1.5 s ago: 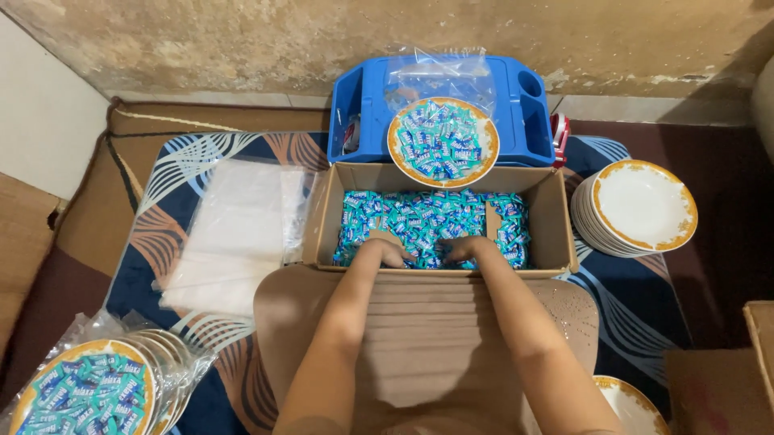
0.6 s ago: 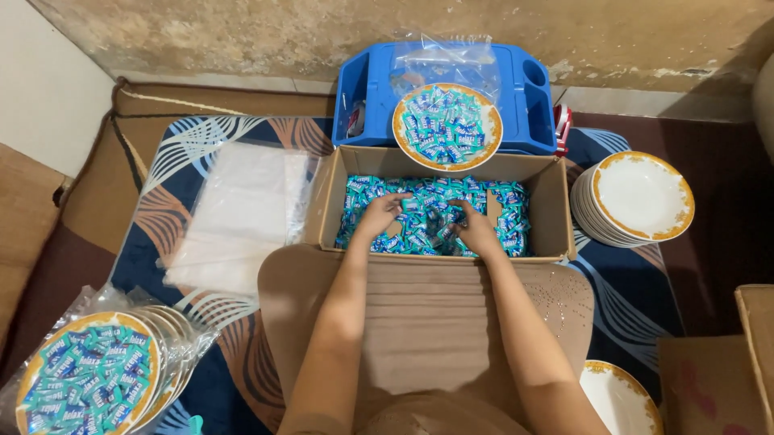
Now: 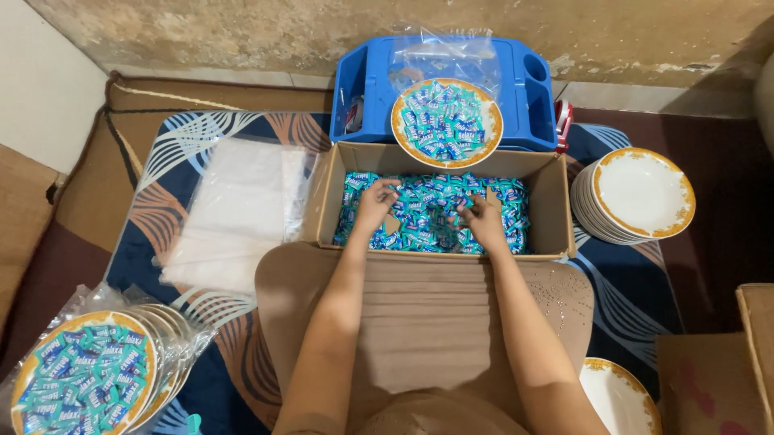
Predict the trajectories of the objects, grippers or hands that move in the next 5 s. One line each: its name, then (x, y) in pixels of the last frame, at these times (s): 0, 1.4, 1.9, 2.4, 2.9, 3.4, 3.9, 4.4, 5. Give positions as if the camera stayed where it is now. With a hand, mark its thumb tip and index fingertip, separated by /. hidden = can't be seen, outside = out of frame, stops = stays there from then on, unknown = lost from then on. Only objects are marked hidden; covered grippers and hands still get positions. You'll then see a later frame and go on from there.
teal and blue wrapped candy: (391, 188) (415, 144) hidden hidden hidden hidden hidden hidden hidden
teal and blue wrapped candy: (466, 205) (477, 180) (503, 134) (493, 136) (467, 141) (472, 133) hidden hidden hidden
left hand: (396, 196)/(399, 182) (420, 163)/(420, 150) (394, 164)/(389, 147) (389, 184)/(383, 181) (393, 204)/(387, 199) (394, 210)/(388, 205) (412, 249)/(411, 231) (390, 252)/(397, 243) (394, 233)/(399, 236)
right hand: (460, 208)/(463, 201) (483, 186)/(484, 178) (508, 142)/(503, 124) (491, 143)/(489, 129) (467, 146)/(468, 146) (478, 133)/(480, 130) (499, 172)/(500, 178) (474, 155)/(467, 145) (461, 207)/(460, 208)

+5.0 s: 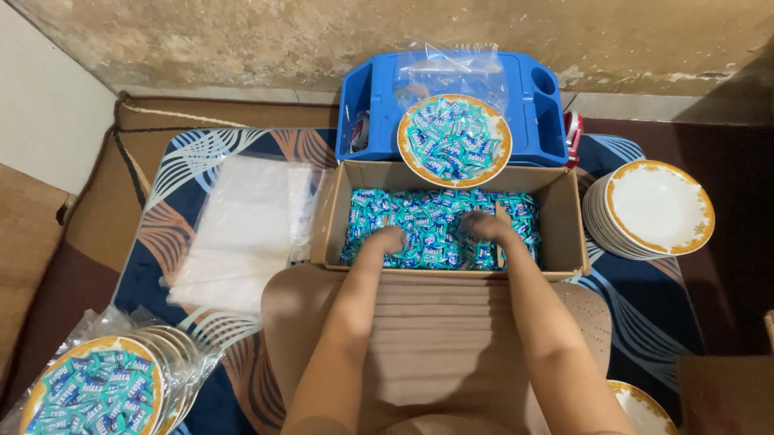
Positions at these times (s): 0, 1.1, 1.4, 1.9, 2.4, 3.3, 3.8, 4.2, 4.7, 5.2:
teal and blue wrapped candy: hidden hidden hidden (459, 220) (481, 213) (506, 144) hidden hidden hidden hidden
teal and blue wrapped candy: hidden hidden hidden hidden hidden (411, 223) (443, 185) (434, 147) hidden hidden
left hand: (400, 245)/(404, 248) (412, 156)/(420, 140) (427, 156)/(434, 136) (386, 173)/(379, 159) (408, 255)/(424, 248) (410, 230)/(412, 223) (445, 190)/(448, 181) (432, 172)/(442, 151) (435, 280)/(420, 239) (420, 243)/(420, 235)
right hand: (466, 219)/(466, 220) (456, 262)/(451, 249) (452, 260)/(450, 249) (458, 224)/(460, 216) (473, 214)/(472, 205) (503, 154)/(507, 139) (456, 198)/(464, 187) (493, 169)/(497, 146) (455, 280)/(454, 249) (463, 251)/(463, 246)

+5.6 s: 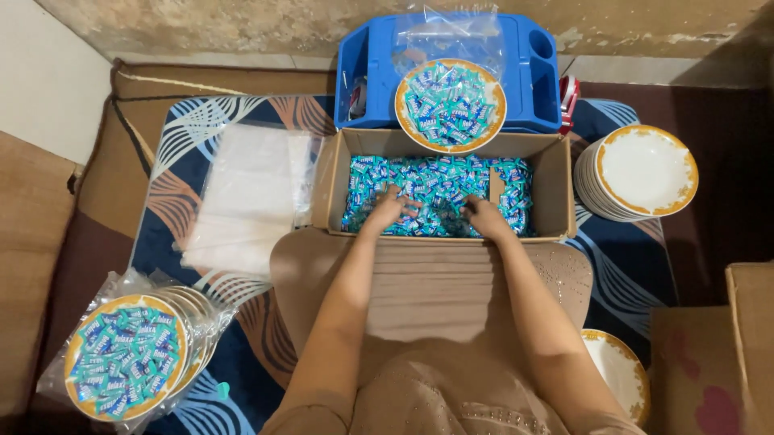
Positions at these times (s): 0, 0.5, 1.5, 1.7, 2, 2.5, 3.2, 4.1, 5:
teal and blue wrapped candy: (405, 199) (397, 194) (411, 122) (414, 122) hidden hidden hidden hidden hidden
teal and blue wrapped candy: (467, 208) (474, 201) (477, 201) (500, 192) (484, 143) hidden hidden hidden hidden
teal and blue wrapped candy: hidden hidden hidden hidden hidden hidden (410, 207) (396, 129) hidden
teal and blue wrapped candy: hidden hidden hidden hidden hidden hidden (461, 209) (478, 202) (499, 162)
left hand: (403, 196)/(401, 189) (406, 195)/(407, 190) (415, 128)/(416, 121) (411, 129)/(419, 128) (406, 151)/(418, 140) (420, 232)/(422, 218) (411, 213)/(418, 199) (397, 131)/(398, 114) (395, 174)/(392, 156)
right hand: (463, 210)/(463, 203) (470, 206)/(467, 193) (476, 202)/(471, 197) (488, 187)/(487, 184) (483, 146)/(489, 132) (444, 229)/(448, 206) (459, 214)/(451, 207) (468, 201)/(469, 194) (484, 163)/(486, 159)

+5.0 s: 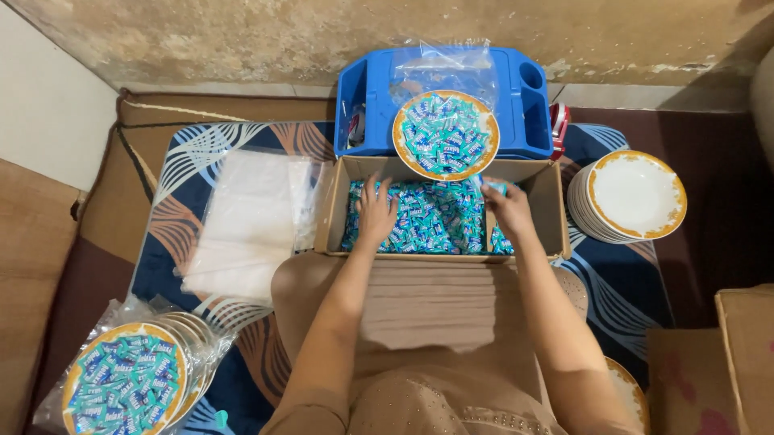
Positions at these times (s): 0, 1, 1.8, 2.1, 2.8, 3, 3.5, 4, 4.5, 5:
teal and blue wrapped candy: hidden hidden (396, 209) (398, 207) (408, 155) (412, 142) hidden hidden hidden hidden
teal and blue wrapped candy: hidden hidden (452, 222) (471, 210) (458, 220) (463, 219) (471, 209) (482, 152) hidden hidden
left hand: (394, 197)/(391, 179) (420, 264)/(410, 253) (402, 216)/(406, 203) (406, 218)/(402, 200) (416, 161)/(416, 152) (403, 150)/(411, 134) (394, 170)/(389, 145) (398, 214)/(392, 210) (408, 242)/(408, 228) (420, 262)/(423, 251)
right hand: (480, 187)/(482, 182) (439, 271)/(437, 248) (460, 220)/(462, 217) (463, 219)/(467, 206) (463, 219)/(466, 209) (464, 219)/(467, 210) (480, 207)/(481, 203) (480, 158)/(485, 149) (486, 194)/(485, 190) (450, 268)/(447, 248)

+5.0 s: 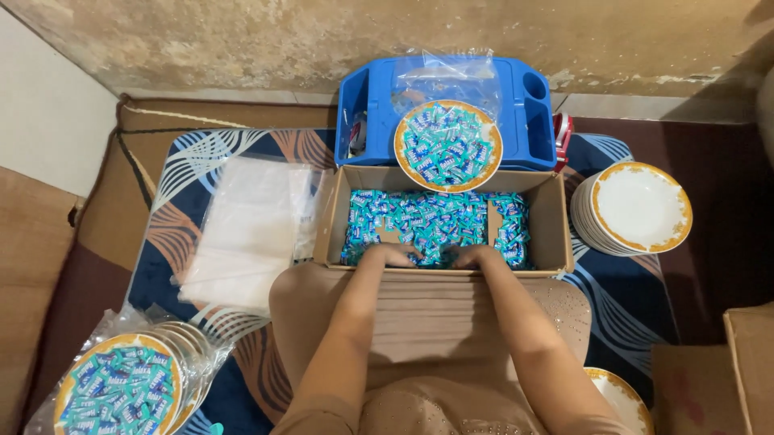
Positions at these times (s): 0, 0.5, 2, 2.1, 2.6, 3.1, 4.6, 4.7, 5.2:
teal and blue wrapped candy: hidden (398, 233) (424, 149) hidden hidden hidden hidden hidden hidden
teal and blue wrapped candy: hidden (459, 236) (472, 222) (474, 220) (483, 176) (477, 152) hidden hidden hidden
left hand: (418, 268)/(421, 257) (403, 241)/(405, 229) (433, 167)/(438, 137) (453, 179)/(437, 140) (401, 194)/(392, 180) (397, 215)/(390, 209) (420, 257)/(421, 229) (418, 271)/(420, 248) (404, 243)/(413, 236)
right hand: (448, 275)/(445, 254) (454, 246)/(453, 237) (462, 227)/(464, 216) (468, 223)/(470, 212) (486, 176)/(491, 165) (472, 154)/(472, 140) (446, 227)/(461, 213) (432, 267)/(431, 241) (442, 257)/(437, 249)

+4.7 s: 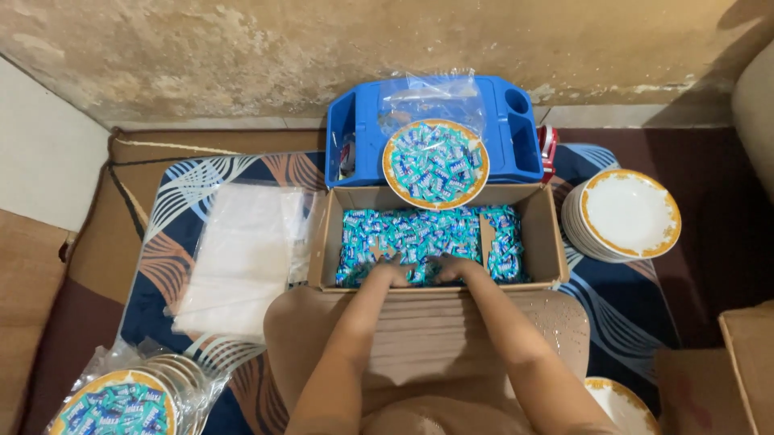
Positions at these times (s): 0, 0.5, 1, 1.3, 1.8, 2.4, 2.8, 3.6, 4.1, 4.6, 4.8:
teal and blue wrapped candy: hidden (404, 255) (386, 233) (381, 228) (394, 167) hidden hidden hidden hidden hidden hidden
teal and blue wrapped candy: hidden hidden (446, 242) (462, 234) (465, 235) (462, 231) (495, 193) hidden hidden hidden hidden
left hand: (417, 289)/(418, 266) (402, 261)/(410, 254) (394, 237)/(395, 229) (392, 229)/(392, 220) (404, 175)/(398, 159) (388, 199)/(383, 179) (383, 228)/(377, 219) (403, 271)/(398, 248) (397, 283)/(404, 280) (399, 250)/(401, 245) (396, 235)/(398, 231)
right hand: (432, 284)/(429, 257) (441, 274)/(435, 266) (449, 239)/(450, 230) (454, 234)/(458, 229) (453, 236)/(457, 235) (469, 229)/(470, 227) (484, 194)/(485, 186) (464, 220)/(466, 217) (442, 278)/(441, 272) (444, 253)/(444, 246) (450, 247)/(448, 242)

